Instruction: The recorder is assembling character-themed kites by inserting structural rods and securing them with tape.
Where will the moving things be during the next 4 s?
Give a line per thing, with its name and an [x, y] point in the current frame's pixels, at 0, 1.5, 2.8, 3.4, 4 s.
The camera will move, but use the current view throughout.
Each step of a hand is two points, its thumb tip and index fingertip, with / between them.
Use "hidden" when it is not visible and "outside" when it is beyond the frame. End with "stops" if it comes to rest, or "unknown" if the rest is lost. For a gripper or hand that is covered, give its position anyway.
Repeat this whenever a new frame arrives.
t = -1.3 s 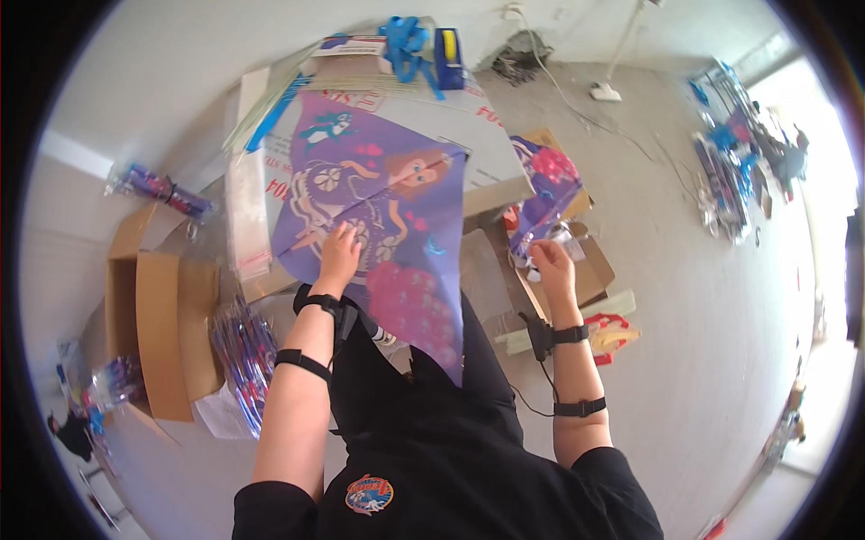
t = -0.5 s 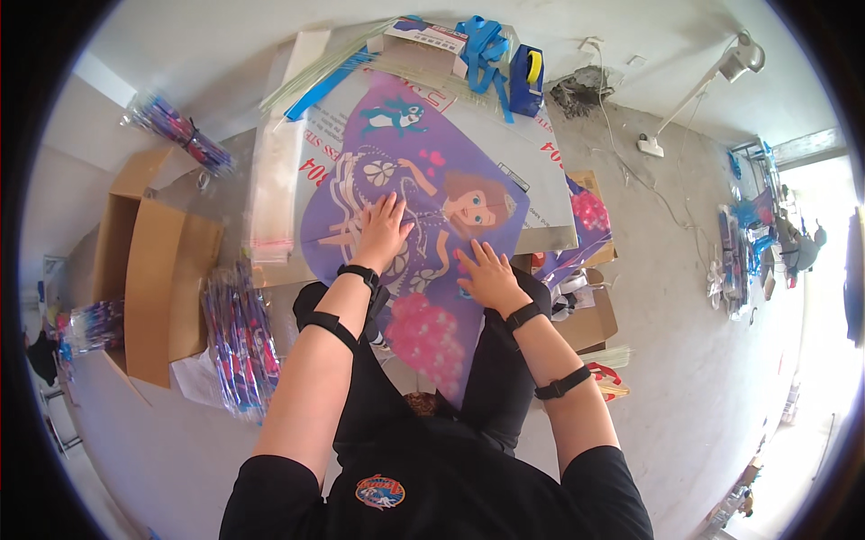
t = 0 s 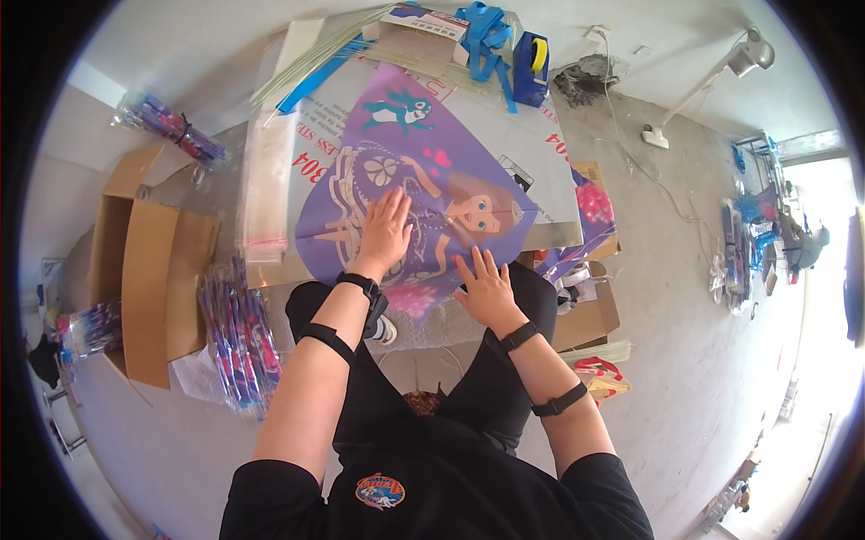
purple princess kite sail: [416, 202] [414, 191] [403, 187] stops
left hand: [411, 225]/[407, 199] [414, 237]/[413, 208] [416, 214]/[405, 188] [338, 216]/[323, 193] [332, 217]/[318, 195]
right hand: [459, 295]/[459, 257] [429, 211]/[440, 182] [505, 193]/[518, 172] [505, 191]/[518, 170] [378, 225]/[385, 191]

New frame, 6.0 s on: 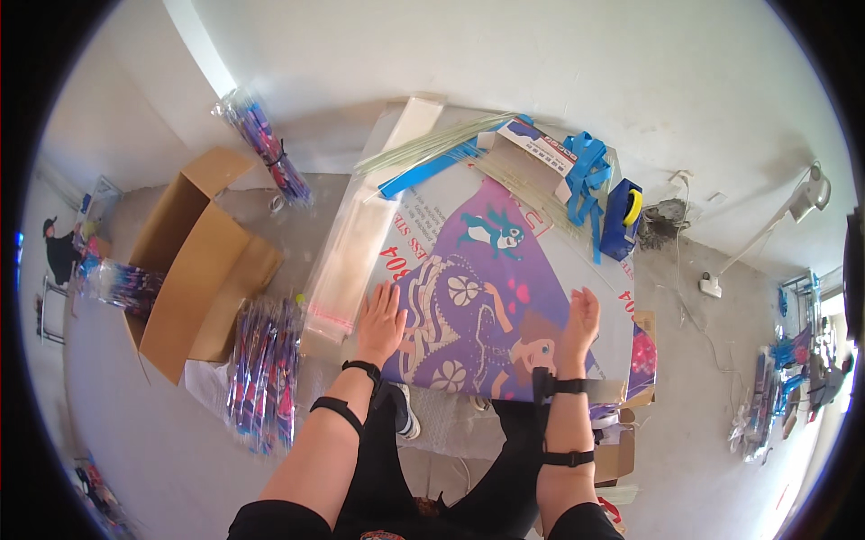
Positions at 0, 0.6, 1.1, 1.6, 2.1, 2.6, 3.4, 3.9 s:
right hand: [574, 301]/[582, 288] [535, 286]/[539, 275] [552, 288]/[554, 278] [568, 296]/[581, 280] [551, 322]/[565, 298] [450, 360]/[454, 339] [506, 338]/[505, 324] [471, 361]/[470, 341]

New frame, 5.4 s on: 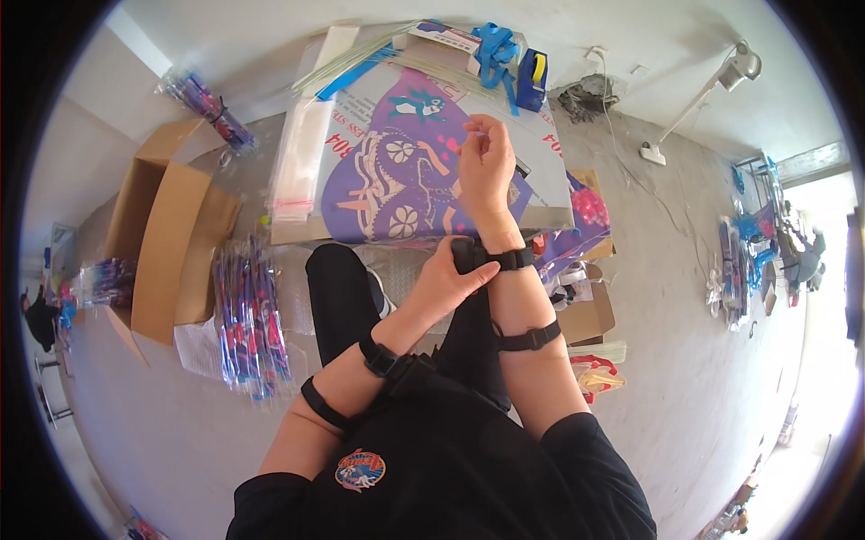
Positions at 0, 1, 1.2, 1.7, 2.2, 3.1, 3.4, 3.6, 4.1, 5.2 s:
left hand: [488, 262]/[470, 247] [320, 108]/[318, 110] [323, 87]/[320, 87] [322, 81]/[320, 82] [321, 83]/[318, 84] [303, 74]/[302, 76] [309, 76]/[307, 76] [328, 79]/[322, 78] [326, 78]/[324, 78] [334, 182]/[333, 183]
right hand: [474, 135]/[474, 120] [475, 147]/[474, 143] [475, 148]/[473, 144] [467, 147]/[465, 144] [460, 147]/[457, 143] [452, 146]/[448, 143] [448, 147]/[445, 144] [446, 147]/[443, 144] [446, 149]/[442, 148] [433, 143]/[425, 142]

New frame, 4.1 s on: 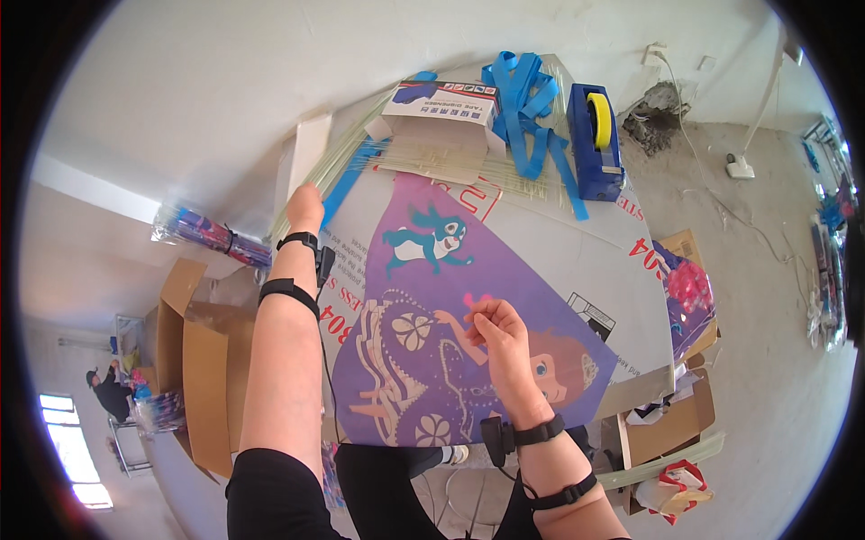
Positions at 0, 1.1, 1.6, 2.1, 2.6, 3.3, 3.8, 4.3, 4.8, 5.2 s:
thin white kite rod: hidden [452, 313] [500, 293] [496, 293] [491, 293] [500, 291] [497, 292] [520, 291] [499, 298] [508, 293]
thin white kite rod: hidden [384, 341] [450, 279] [451, 225] stops
left hand: [315, 194]/[314, 195] [338, 382]/[338, 379] [419, 347]/[423, 348] [404, 213]/[409, 199] [458, 133]/[466, 126] [469, 128]/[470, 124] [459, 130]/[462, 126] [359, 314]/[356, 304] [366, 331]/[366, 324] [375, 334]/[371, 326]
right hand: [481, 313]/[476, 309] [458, 310]/[449, 303] [482, 299]/[473, 303] unknown

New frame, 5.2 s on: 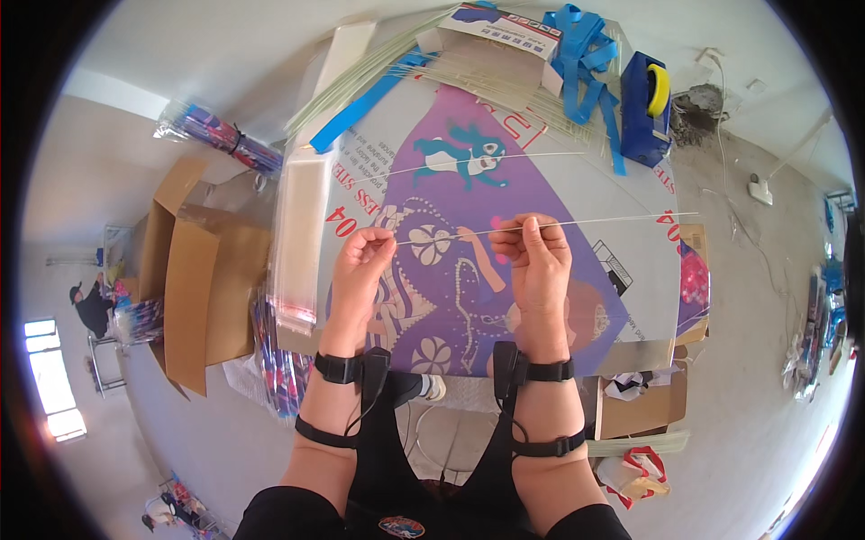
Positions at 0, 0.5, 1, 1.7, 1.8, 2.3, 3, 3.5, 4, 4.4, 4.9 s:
thin white kite rod: [543, 225] [509, 246] [490, 284] [494, 320] [495, 320] [504, 320] [505, 321] [487, 320] stops
small plastic rod connector: [389, 242] [370, 278] [401, 289] [487, 318] [495, 319] [508, 320] stops
left hand: [392, 243]/[388, 235] [369, 283]/[374, 275] [394, 294]/[400, 283] [487, 324]/[489, 313] [491, 324]/[490, 314] [504, 324]/[501, 316] stops
right hand: [535, 219]/[522, 219] [436, 261]/[430, 274] [474, 285]/[474, 278] [533, 324]/[534, 321] [537, 323]/[537, 320] [527, 320]/[528, 314] [530, 322]/[527, 318] [534, 322]/[536, 314] [535, 320]/[533, 314] [527, 319]/[529, 314] [528, 321]/[528, 317]

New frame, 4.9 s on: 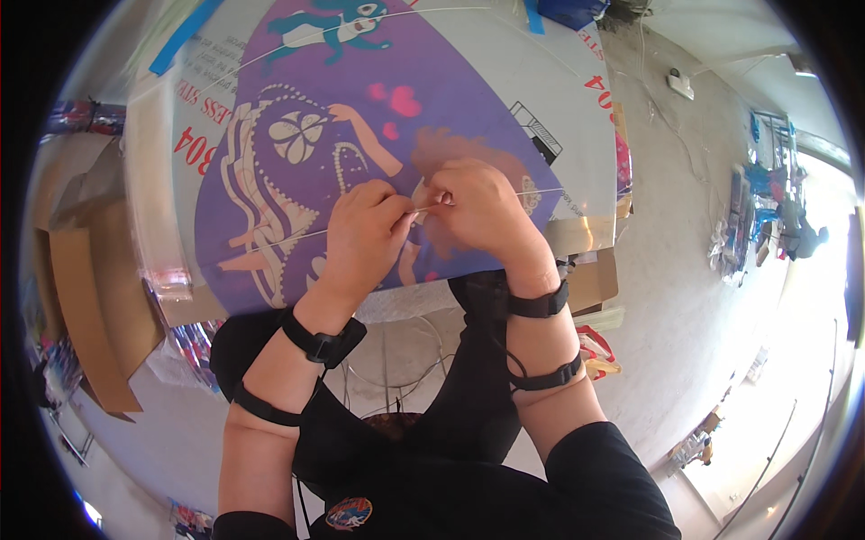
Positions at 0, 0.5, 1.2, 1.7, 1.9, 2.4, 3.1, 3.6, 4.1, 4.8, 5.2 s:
thin white kite rod: [395, 215] [392, 215] [388, 218] [382, 211] [377, 217] stops
thin white kite rod: [354, 22] [354, 22] [354, 22] [354, 22] [354, 22] [358, 24] outside [498, 166] [533, 141] stops
right hand: [438, 208]/[438, 203] [444, 209]/[442, 201] [440, 202]/[440, 200] [424, 168]/[424, 160] [441, 145]/[438, 134] [420, 124]/[416, 119] [550, 119]/[538, 109] [626, 82]/[617, 81] [599, 25]/[595, 30] outside/[580, 1] outside

